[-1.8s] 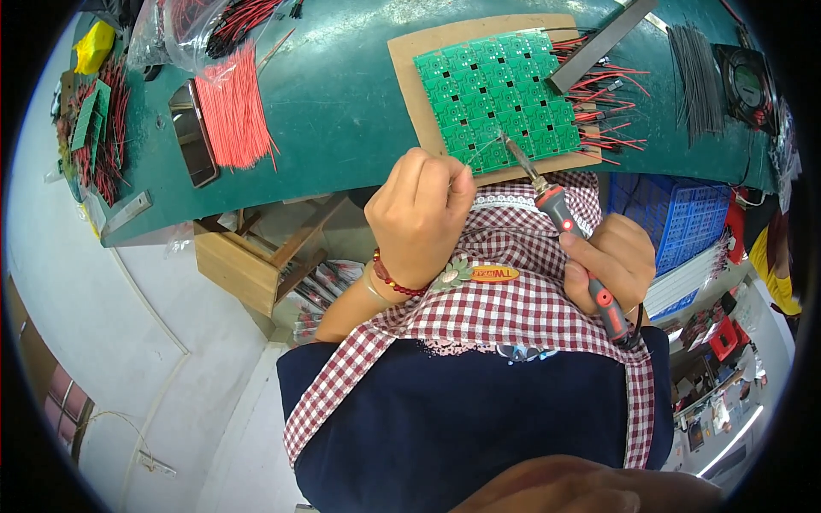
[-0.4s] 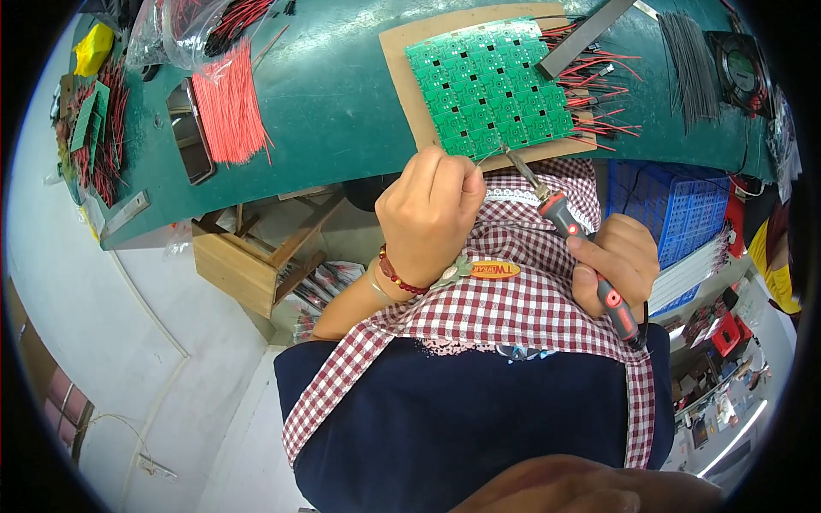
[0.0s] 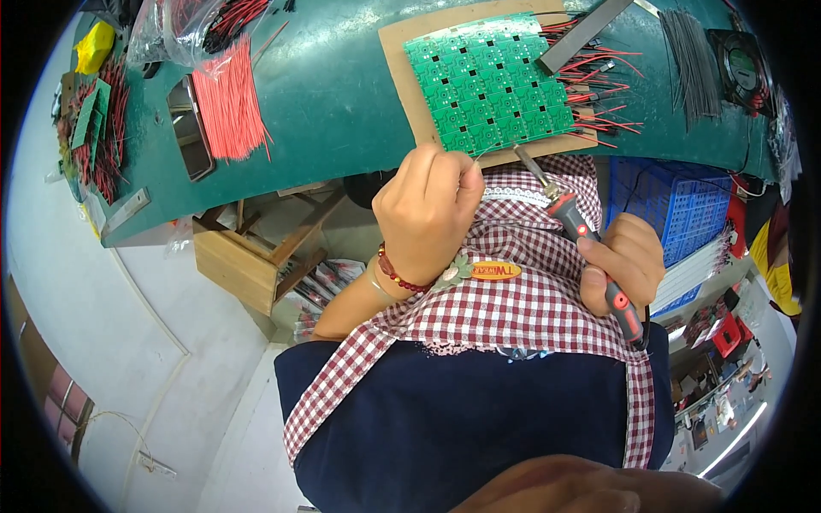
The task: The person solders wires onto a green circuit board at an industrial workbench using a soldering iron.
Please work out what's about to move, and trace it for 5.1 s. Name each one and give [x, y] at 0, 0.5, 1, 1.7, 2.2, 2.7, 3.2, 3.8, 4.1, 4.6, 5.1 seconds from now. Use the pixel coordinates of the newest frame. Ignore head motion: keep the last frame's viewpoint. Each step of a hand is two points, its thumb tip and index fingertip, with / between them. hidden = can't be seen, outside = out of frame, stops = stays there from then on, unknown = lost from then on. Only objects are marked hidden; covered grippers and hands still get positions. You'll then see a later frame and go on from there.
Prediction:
grey and red soldering iron: [585, 240] [606, 222] [592, 224] [597, 224] [587, 191] [585, 187] [580, 207] [593, 195] [586, 200] [603, 185] [581, 159]
thin silver solder wire: [488, 154] [514, 134] [512, 131] [504, 137] [493, 107] [494, 100] [500, 113] [499, 109] [498, 111] [482, 96] [484, 79]
left hand: [464, 168]/[458, 174] [497, 150]/[489, 153] [499, 143]/[491, 145] [481, 141]/[480, 141] [478, 115]/[475, 114] [481, 109]/[478, 108] [492, 120]/[487, 117] [482, 118]/[486, 96] [482, 120]/[484, 97] [469, 98]/[461, 75] [470, 81]/[462, 57]
right hand: [587, 258]/[586, 241] [609, 240]/[613, 219] [593, 241]/[597, 223] [597, 245]/[599, 228] [591, 208]/[592, 188] [588, 204]/[589, 181] [581, 223]/[581, 203] [593, 215]/[596, 191] [588, 218]/[590, 198] [611, 209]/[615, 184] [585, 172]/[585, 151]

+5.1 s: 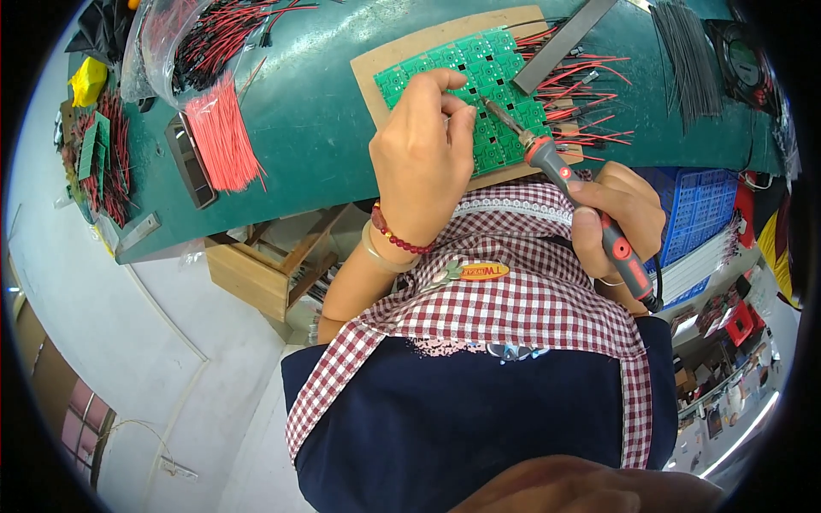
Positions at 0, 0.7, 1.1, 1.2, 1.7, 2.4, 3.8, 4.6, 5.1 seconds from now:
grey and red soldering iron: [573, 191] [566, 212] [614, 153] [587, 135] [562, 151] [583, 203] [572, 171] [572, 153] [563, 144]
thin silver solder wire: [476, 105] [486, 114] [491, 138] [512, 172] [532, 191] [450, 126] [450, 97] [446, 77] [447, 73]
left hand: [462, 107]/[452, 85] [470, 114]/[467, 92] [482, 134]/[456, 106] [501, 160]/[470, 126] [526, 193]/[508, 159] [425, 152]/[411, 162] [431, 124]/[420, 135] [435, 95]/[422, 107] [436, 91]/[423, 100]
right hand: [577, 204]/[578, 184] [569, 227]/[566, 206] [577, 209]/[599, 183] [546, 198]/[566, 178] [531, 200]/[546, 201] [580, 220]/[583, 189] [569, 185]/[576, 158] [566, 163]/[575, 138] [554, 150]/[563, 126]

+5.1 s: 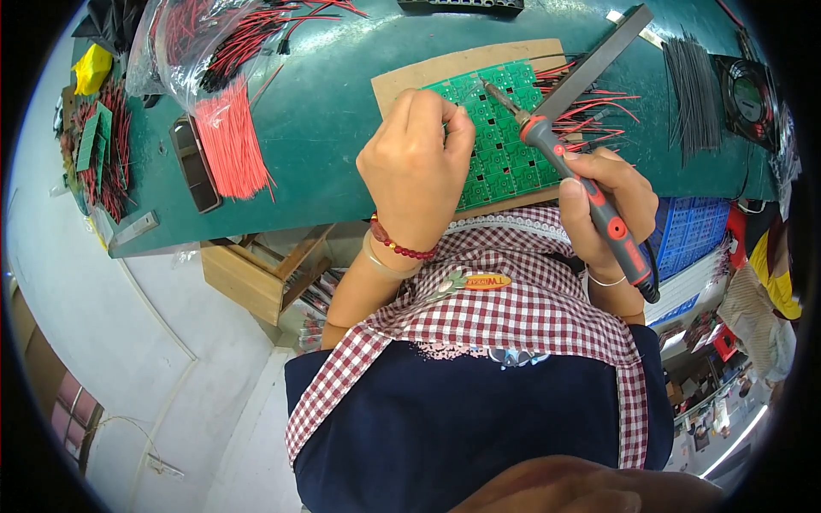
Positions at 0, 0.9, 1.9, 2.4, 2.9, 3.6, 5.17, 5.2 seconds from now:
grey and red soldering iron: [572, 174] [594, 186] [585, 183] [589, 193] [585, 188] [636, 178] [558, 219] [556, 219]
thin silver solder wire: [467, 97] [497, 89] [505, 89] [507, 97] [505, 90] [512, 117] [518, 107] [518, 108]
left hand: [454, 113]/[443, 123] [478, 101]/[467, 111] [495, 95]/[481, 101] [492, 102]/[487, 106] [492, 97]/[485, 98] [501, 129]/[491, 127] [510, 109]/[500, 109] [511, 109]/[501, 109]
right hand: [563, 179]/[573, 159] [591, 188]/[602, 171] [581, 184]/[584, 165] [583, 195]/[591, 176] [579, 190]/[586, 171] [615, 199]/[628, 175] [548, 215]/[553, 202] [547, 215]/[553, 202]

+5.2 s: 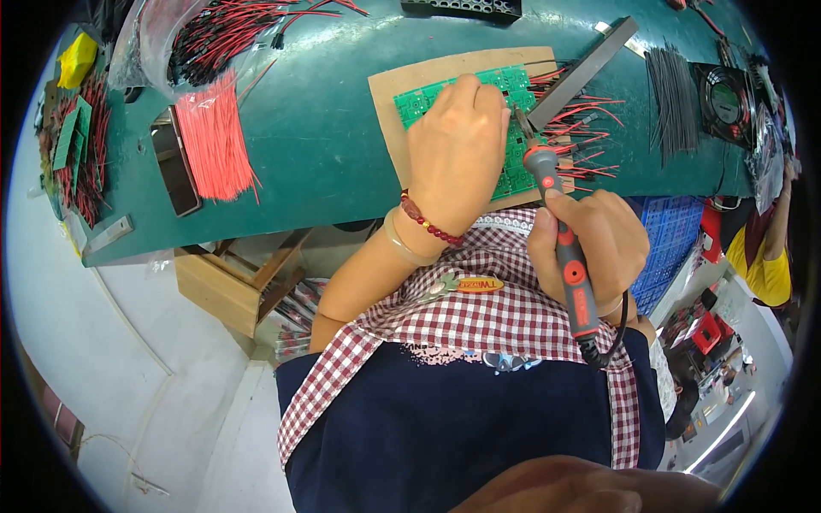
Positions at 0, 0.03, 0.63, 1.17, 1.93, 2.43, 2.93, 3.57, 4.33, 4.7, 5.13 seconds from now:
grey and red soldering iron: [557, 213] [554, 214] [552, 214] [555, 225] [570, 233] [591, 235] [585, 227] [583, 240] [628, 201] [594, 224] [589, 230]
thin silver solder wire: [511, 109] [511, 110] [513, 110] [511, 112] [513, 118] [515, 136] [516, 129] [518, 142] [485, 156] [492, 141] [492, 145]
left hand: [503, 111]/[494, 111] [503, 111]/[494, 111] [504, 113]/[496, 110] [499, 110]/[496, 107] [500, 122]/[491, 120] [502, 137]/[499, 118] [503, 128]/[499, 104] [502, 141]/[501, 115] [469, 176]/[459, 182] [469, 155]/[457, 164] [469, 160]/[456, 169]
right hand: [545, 210]/[553, 197] [544, 210]/[552, 197] [541, 213]/[549, 198] [544, 227]/[552, 210] [562, 235]/[572, 226] [584, 242]/[596, 230] [576, 231]/[589, 220] [574, 249]/[588, 237] [600, 237]/[617, 221] [589, 234]/[590, 212] [588, 239]/[590, 217]

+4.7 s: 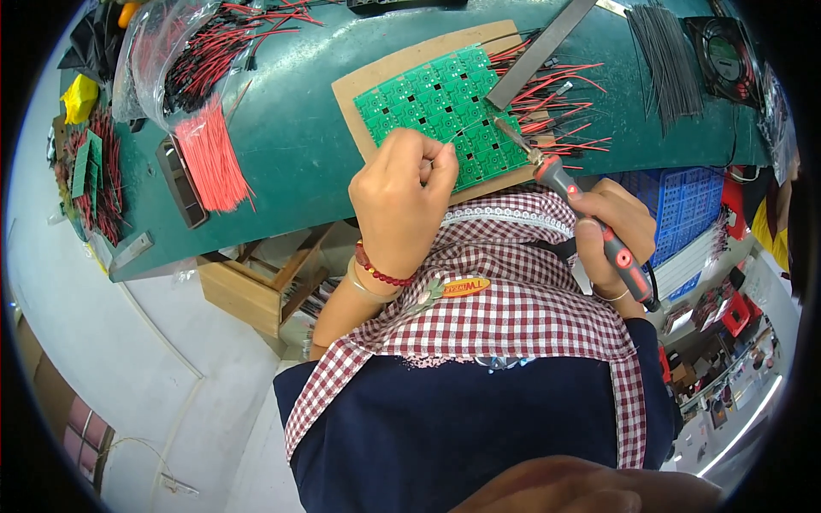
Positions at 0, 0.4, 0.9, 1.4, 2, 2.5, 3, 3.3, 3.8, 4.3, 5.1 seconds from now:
grey and red soldering iron: [582, 208] [577, 215] [583, 216] [574, 236] [572, 235] [584, 248] [574, 251] [570, 258] [576, 258] [563, 255] [581, 241]
thin silver solder wire: [464, 130] [465, 133] [472, 145] [481, 149] [483, 148] [490, 161] [493, 163] [494, 166] [496, 168] [491, 167] [438, 166]
left hand: [443, 147]/[429, 158] [443, 152]/[429, 163] [455, 165]/[439, 174] [466, 169]/[449, 175] [463, 161]/[452, 171] [475, 177]/[460, 182] [479, 177]/[465, 182] [481, 178]/[468, 183] [482, 182]/[469, 187] [478, 176]/[467, 179] [423, 179]/[416, 181]
right hand: [579, 219]/[576, 195] [577, 225]/[576, 201] [581, 229]/[579, 207] [568, 247]/[567, 228] [568, 247]/[568, 227] [581, 260]/[582, 242] [572, 262]/[570, 245] [566, 270]/[563, 253] [568, 274]/[567, 258] [560, 267]/[556, 249] [584, 259]/[580, 237]

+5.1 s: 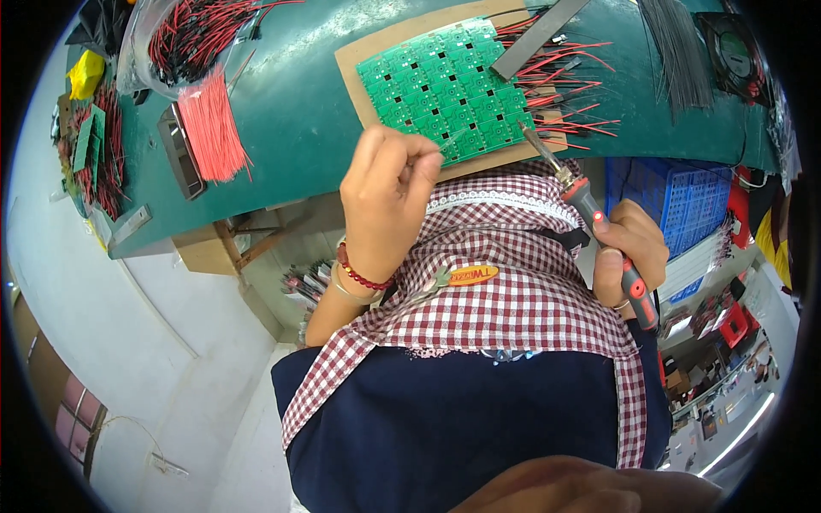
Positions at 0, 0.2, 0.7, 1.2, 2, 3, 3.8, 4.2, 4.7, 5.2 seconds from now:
grey and red soldering iron: [599, 226] [595, 221] [584, 232] [579, 232] [572, 230] [560, 125] [488, 100] [487, 99] [551, 111] [548, 126]
thin silver solder wire: [450, 141] [453, 158] [474, 154] [476, 153] [450, 162] [440, 171] [421, 145] [423, 155] [437, 147] hidden
green circuit board panel: [446, 90] [446, 90] [446, 90] [446, 90] [446, 90] [446, 90] [424, 73] [417, 79] [427, 85] [427, 85]
red and black lead wire: hidden hidden hidden hidden hidden hidden [458, 140] [458, 140] [495, 131] [504, 145]
left hand: [433, 154]/[426, 155] [440, 166]/[431, 166] [452, 166]/[445, 166] [456, 166]/[449, 166] [425, 176]/[421, 176] [465, 204]/[475, 188] [449, 150]/[444, 121] [446, 157]/[435, 140] [450, 164]/[443, 159] [277, 226]/[307, 203]
right hand: [601, 246]/[598, 222] [594, 246]/[592, 219] [585, 249]/[580, 227] [581, 251]/[577, 230] [577, 253]/[570, 228] [539, 172]/[531, 163] [488, 141]/[469, 131] [489, 138]/[467, 130] [526, 135]/[533, 131] [536, 146]/[529, 147]

